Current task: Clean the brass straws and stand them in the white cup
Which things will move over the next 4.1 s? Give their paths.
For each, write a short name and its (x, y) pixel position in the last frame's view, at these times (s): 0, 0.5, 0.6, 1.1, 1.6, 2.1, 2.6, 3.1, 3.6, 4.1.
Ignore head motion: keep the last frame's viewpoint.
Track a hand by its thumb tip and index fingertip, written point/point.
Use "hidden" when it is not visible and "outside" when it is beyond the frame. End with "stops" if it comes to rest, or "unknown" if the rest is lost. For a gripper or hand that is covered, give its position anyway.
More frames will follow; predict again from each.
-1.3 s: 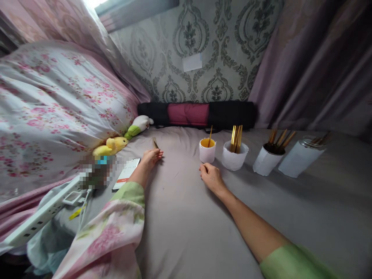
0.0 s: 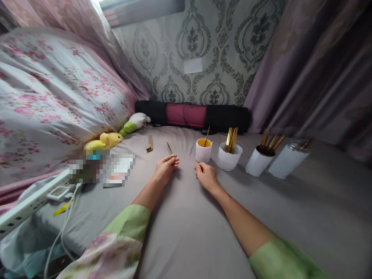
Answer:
brass straw: (171, 152) (180, 157) (179, 158) (180, 149) (187, 147) (195, 149) (198, 158) stops
left hand: (176, 158)/(177, 156) (186, 165)/(186, 164) (187, 166)/(186, 164) (186, 169)/(188, 164) (186, 171)/(191, 167) (187, 174)/(193, 170) (188, 176)/(194, 172) (189, 176)/(195, 173) (193, 177)/(196, 175) (192, 176)/(194, 173)
right hand: (197, 165)/(194, 169) (197, 165)/(194, 169) (197, 165)/(194, 169) (195, 165)/(192, 169) (195, 163)/(192, 166) (199, 159)/(194, 163) (200, 158)/(195, 161) (195, 160)/(195, 163) stops

